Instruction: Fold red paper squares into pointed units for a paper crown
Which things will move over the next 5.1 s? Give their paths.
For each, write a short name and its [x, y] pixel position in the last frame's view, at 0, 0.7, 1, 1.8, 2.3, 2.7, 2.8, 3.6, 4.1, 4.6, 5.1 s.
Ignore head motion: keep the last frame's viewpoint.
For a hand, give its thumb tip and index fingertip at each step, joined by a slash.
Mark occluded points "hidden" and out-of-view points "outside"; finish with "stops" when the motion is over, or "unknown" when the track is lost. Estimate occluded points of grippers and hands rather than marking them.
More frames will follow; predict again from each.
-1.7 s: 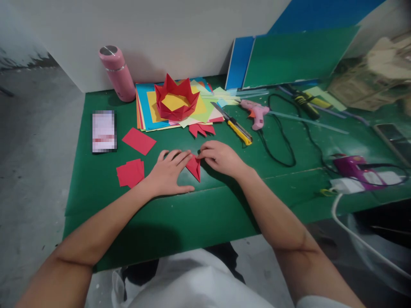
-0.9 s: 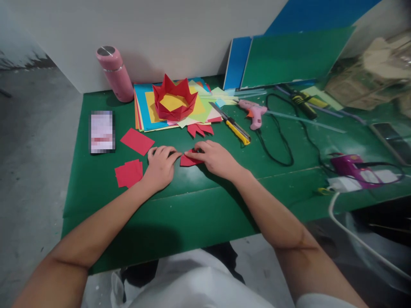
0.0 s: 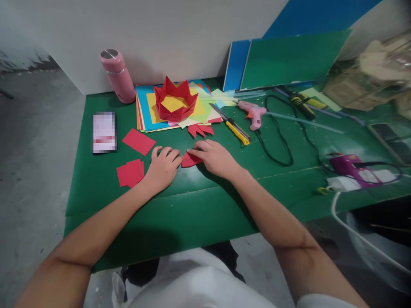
left hand: [178, 161]/[182, 159] [178, 166]/[187, 166] [179, 166]/[187, 164] [178, 165]/[187, 166] [177, 165]/[188, 166] [179, 167]/[189, 167] [179, 167]/[190, 168] [178, 166]/[188, 168] [180, 167]/[185, 169] [187, 163]/[185, 166] [185, 162]/[184, 166]
right hand: [199, 154]/[187, 151] [194, 160]/[191, 158] [193, 167]/[194, 165] [189, 161]/[194, 162] [190, 160]/[194, 162] [189, 161]/[194, 162] [189, 161]/[194, 162] [196, 157]/[195, 159] [193, 164]/[191, 166] [193, 165]/[189, 165] [191, 162]/[191, 161]

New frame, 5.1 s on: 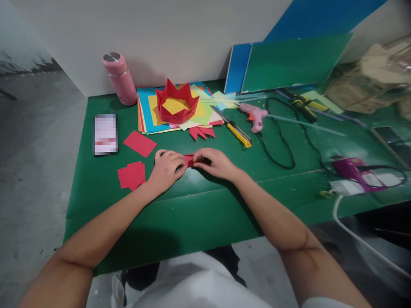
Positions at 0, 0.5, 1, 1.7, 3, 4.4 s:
left hand: [187, 164]/[185, 168] [187, 165]/[186, 168] [189, 164]/[186, 168] [188, 163]/[186, 164] [185, 164]/[184, 167] [184, 173]/[190, 171]
right hand: [193, 164]/[193, 164] [193, 167]/[194, 170] [193, 163]/[194, 165] [193, 162]/[197, 165] [193, 163]/[197, 165] [195, 163]/[201, 163]

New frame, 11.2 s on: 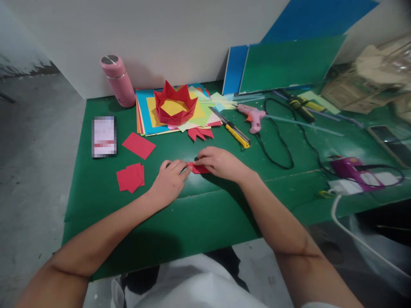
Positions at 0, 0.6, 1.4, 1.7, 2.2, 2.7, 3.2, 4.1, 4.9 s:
folded red paper piece: [198, 169] [197, 168] [191, 169] [191, 169] [190, 169] [190, 169] [189, 169] stops
left hand: [181, 175]/[192, 169] [181, 176]/[192, 169] [186, 166]/[183, 165] [187, 164]/[183, 165] [184, 161]/[180, 165] [188, 164]/[181, 167] [186, 164]/[181, 167] [186, 162]/[184, 165] [186, 160]/[183, 163]
right hand: [202, 161]/[194, 164] [202, 158]/[196, 159] [188, 167]/[188, 167] [188, 163]/[192, 168] [187, 165]/[189, 168] [186, 164]/[188, 164] [186, 165]/[188, 165] [187, 165]/[186, 169] [188, 161]/[186, 165]

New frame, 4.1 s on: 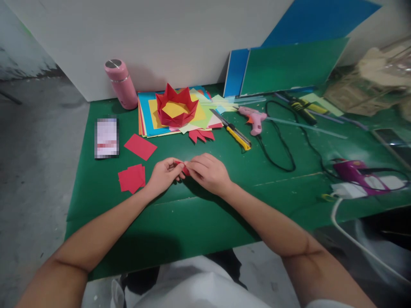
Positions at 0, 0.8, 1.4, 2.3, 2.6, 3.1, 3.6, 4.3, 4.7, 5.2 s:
folded red paper piece: [186, 169] [188, 168] [189, 170] [189, 170] [188, 170] [190, 170] [192, 173] stops

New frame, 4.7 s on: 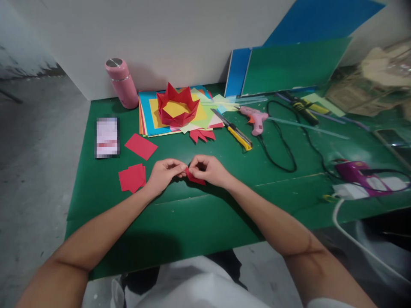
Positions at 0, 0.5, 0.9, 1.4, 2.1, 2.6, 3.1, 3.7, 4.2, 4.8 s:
folded red paper piece: [194, 175] [194, 175] [194, 175] [191, 171] [190, 169] [191, 165] [188, 170] [190, 169] [191, 170] [192, 166]
right hand: [189, 172]/[193, 172] [188, 172]/[192, 171] [188, 170]/[191, 171] [187, 166]/[189, 169] [190, 164]/[192, 168] [193, 161]/[196, 163] [191, 163]/[193, 166] [190, 165]/[193, 166] [190, 166]/[192, 167] [191, 160]/[194, 160]

